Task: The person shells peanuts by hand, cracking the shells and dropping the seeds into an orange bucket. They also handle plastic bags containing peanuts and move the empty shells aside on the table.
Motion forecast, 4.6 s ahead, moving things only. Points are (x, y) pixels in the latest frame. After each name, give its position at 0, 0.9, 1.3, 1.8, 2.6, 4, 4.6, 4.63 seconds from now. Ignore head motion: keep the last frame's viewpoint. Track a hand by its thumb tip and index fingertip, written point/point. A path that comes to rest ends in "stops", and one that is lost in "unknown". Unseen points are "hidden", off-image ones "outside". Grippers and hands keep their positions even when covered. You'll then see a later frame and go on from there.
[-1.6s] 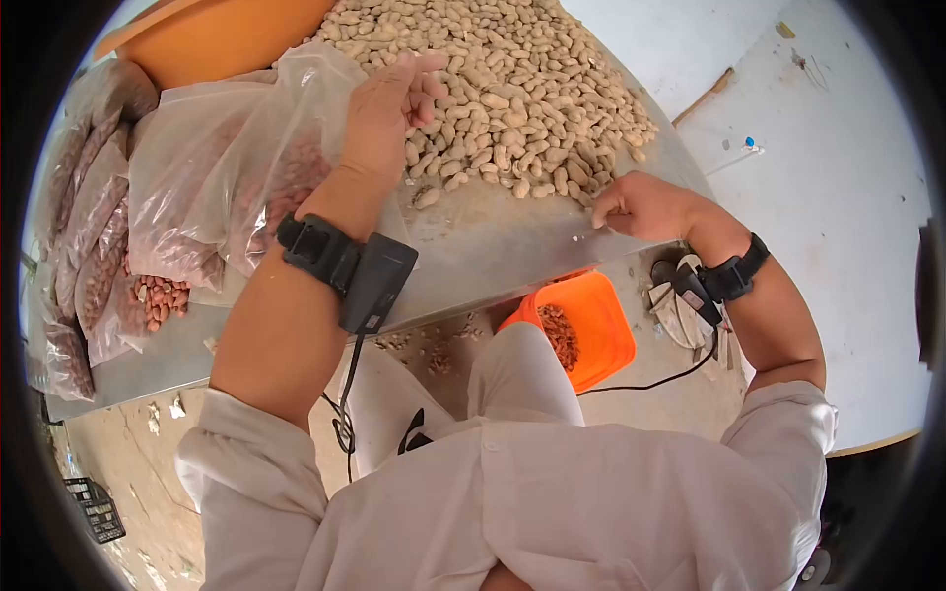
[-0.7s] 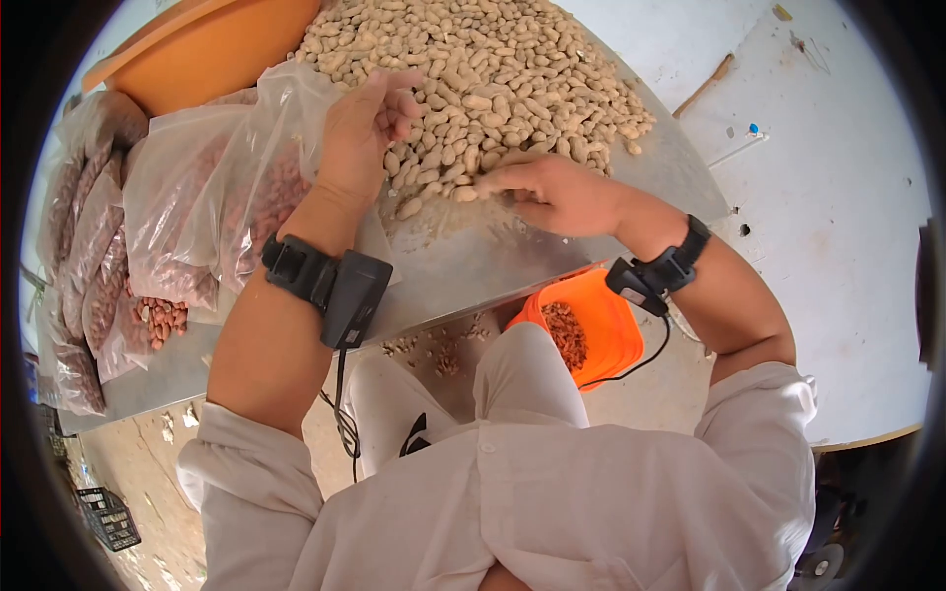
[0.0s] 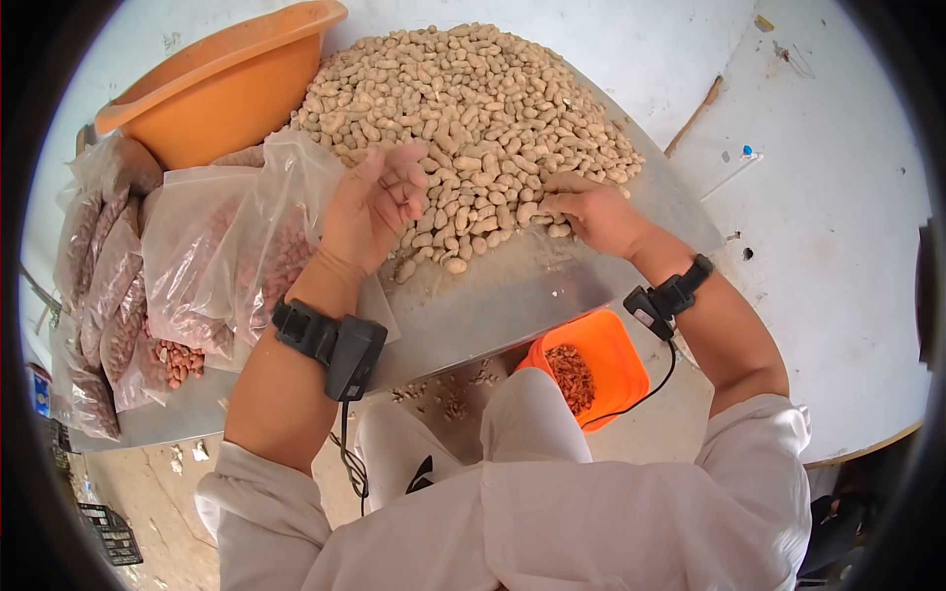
peanut in shell: hidden (576, 172) (461, 142) (446, 154) (442, 161) (446, 157) (455, 149) (458, 147)
left hand: (375, 148)/(423, 155) (456, 166)/(462, 144) (456, 156)/(456, 133) (453, 168)/(457, 163) (438, 159)/(449, 167) (437, 162)/(437, 153) (432, 155)/(434, 138) (430, 156)/(432, 139)
right hand: (570, 215)/(547, 206) (576, 182)/(578, 168) (478, 136)/(464, 136) (454, 161)/(436, 135) (450, 167)/(430, 151) (452, 157)/(445, 168) (459, 158)/(456, 161) (465, 156)/(463, 158)

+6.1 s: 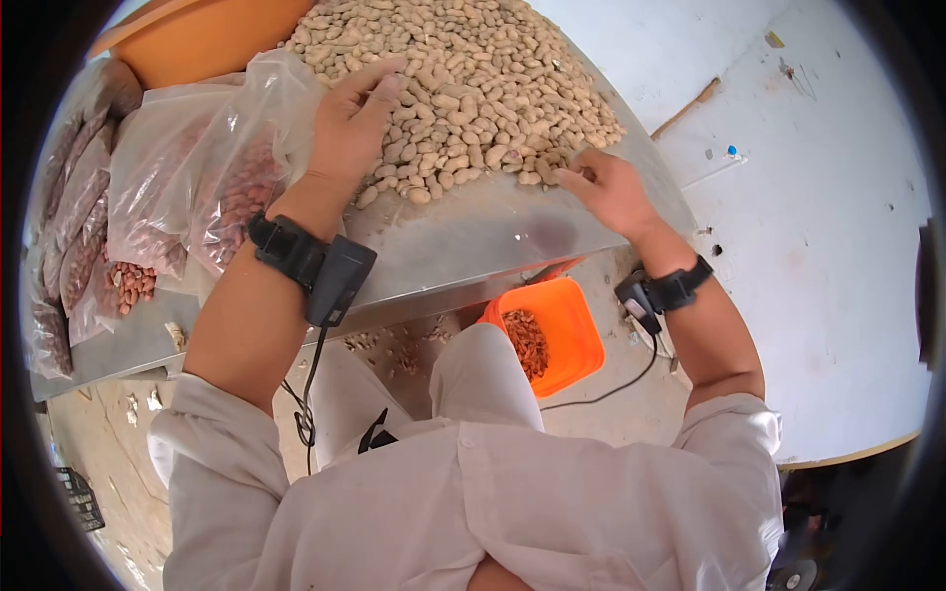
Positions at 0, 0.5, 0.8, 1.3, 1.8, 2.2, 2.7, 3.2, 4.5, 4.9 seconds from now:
peanut in shell: hidden (546, 123) (413, 58) (400, 68) (400, 77) (404, 76) (431, 52) (628, 268) hidden hidden
left hand: (395, 83)/(400, 69) (416, 94)/(417, 81) (405, 79)/(407, 66) (396, 73)/(399, 66) (396, 75)/(400, 77) (392, 78)/(402, 81) (405, 82)/(406, 72) (402, 78)/(406, 68) (438, 104)/(453, 129) (421, 100)/(439, 124)
right hand: (569, 178)/(574, 181) (538, 124)/(540, 129) (428, 59)/(424, 57) (408, 76)/(397, 77) (409, 86)/(410, 90) (417, 77)/(409, 102) (442, 57)/(427, 67) (630, 277)/(621, 273) (579, 190)/(588, 145) (510, 137)/(525, 99)

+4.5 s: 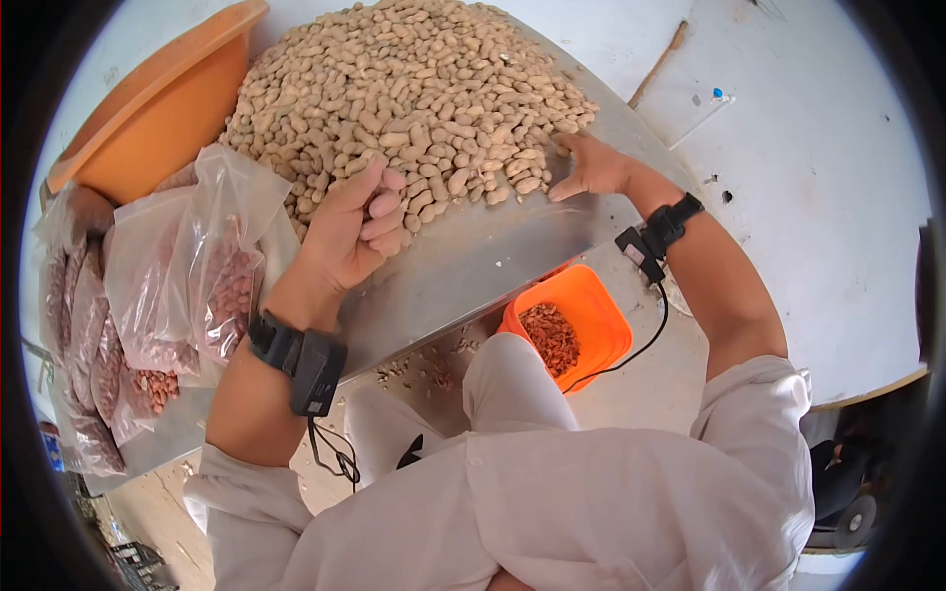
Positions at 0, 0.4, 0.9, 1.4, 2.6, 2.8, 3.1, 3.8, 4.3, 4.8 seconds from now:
peanut in shell: hidden hidden hidden hidden (366, 92) (329, 129) (346, 143) (348, 141) stops
left hand: (372, 159)/(393, 182) (357, 158)/(380, 178) (331, 154)/(357, 167) (332, 152)/(354, 163) (337, 147)/(356, 142) (311, 138)/(325, 130) (336, 140)/(350, 139) (377, 163)/(384, 161) (342, 137)/(357, 148) (330, 144)/(352, 140)
right hand: (554, 193)/(556, 138) (468, 158)/(475, 111) (430, 89)/(435, 52) (435, 204)/(440, 141) (374, 103)/(376, 102) (342, 135)/(330, 124) (354, 151)/(339, 135) (348, 144)/(362, 161) (356, 139)/(332, 134) (362, 134)/(344, 129)

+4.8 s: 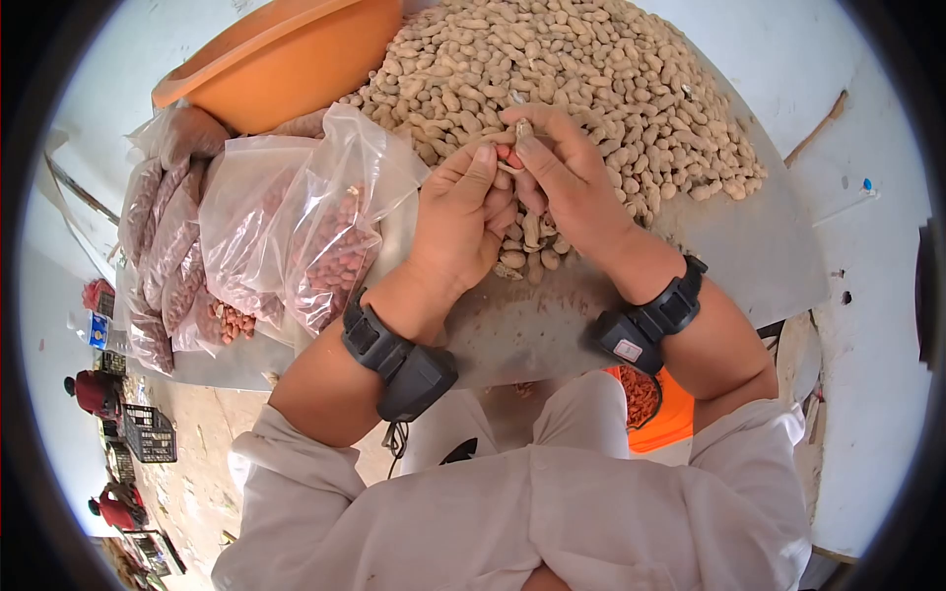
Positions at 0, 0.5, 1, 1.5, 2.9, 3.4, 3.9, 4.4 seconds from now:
peanut in shell: (510, 143) (491, 169) (536, 139) hidden hidden hidden hidden hidden
left hand: (485, 147)/(513, 150) (470, 154)/(484, 167) (455, 137)/(481, 136) (448, 140)/(474, 135) (502, 159)/(507, 153) (498, 151)/(508, 143) (477, 153)/(489, 159) (476, 155)/(490, 155)
right hand: (526, 147)/(505, 132) (510, 176)/(485, 146) (550, 138)/(538, 125) (548, 225)/(534, 226) (515, 164)/(511, 153) (532, 131)/(515, 144) (510, 161)/(510, 153) (504, 170)/(493, 150)

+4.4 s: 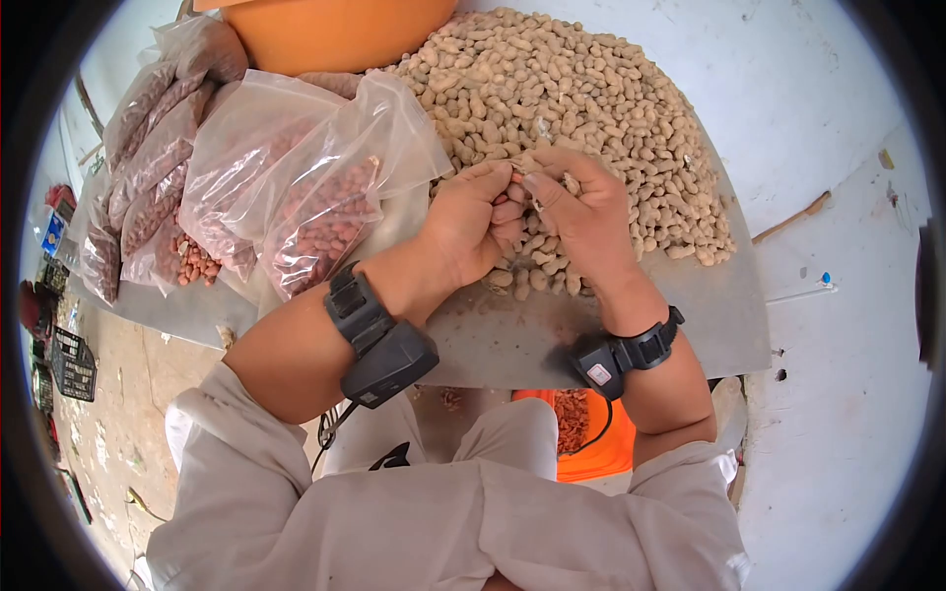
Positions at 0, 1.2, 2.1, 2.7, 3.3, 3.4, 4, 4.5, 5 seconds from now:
peanut in shell: hidden hidden (556, 179) (542, 170) (556, 165) (550, 166) (544, 178) (557, 160) (545, 170)
left hand: (504, 165)/(518, 169) (498, 151)/(513, 157) (516, 164)/(530, 168) (519, 158)/(532, 171) (535, 166)/(543, 157) (542, 175)/(548, 161) (554, 184)/(563, 175) (540, 166)/(553, 155) (555, 181)/(561, 177)
right hand: (533, 186)/(527, 165) (582, 174)/(583, 180) (560, 183)/(577, 181) (554, 181)/(562, 162) (570, 165)/(553, 155) (562, 170)/(543, 163) (552, 189)/(534, 173) (558, 170)/(540, 162) (548, 187)/(544, 176)

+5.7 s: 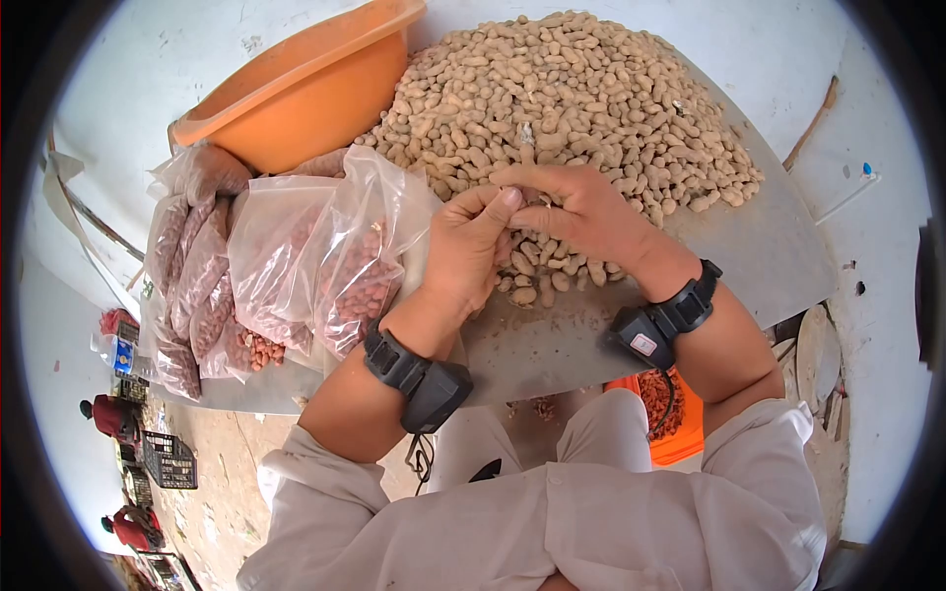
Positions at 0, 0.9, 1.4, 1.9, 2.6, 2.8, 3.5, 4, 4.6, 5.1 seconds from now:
peanut in shell: (519, 198) (519, 179) (513, 183) (639, 196) hidden hidden hidden hidden hidden hidden
left hand: (510, 191)/(523, 202) (489, 183)/(512, 182) (493, 189)/(504, 195) (477, 180)/(499, 191) (474, 180)/(501, 185) (475, 179)/(507, 183) (465, 176)/(486, 178) (517, 194)/(519, 172) (517, 201)/(522, 196) (493, 181)/(514, 182)
right hand: (519, 214)/(503, 180) (525, 189)/(521, 157) (517, 205)/(505, 166) (638, 220)/(616, 167) (743, 393)/(749, 379) (736, 354)/(729, 347) (541, 195)/(534, 184) (517, 172)/(514, 171) (516, 181)/(510, 185) (521, 167)/(509, 169)

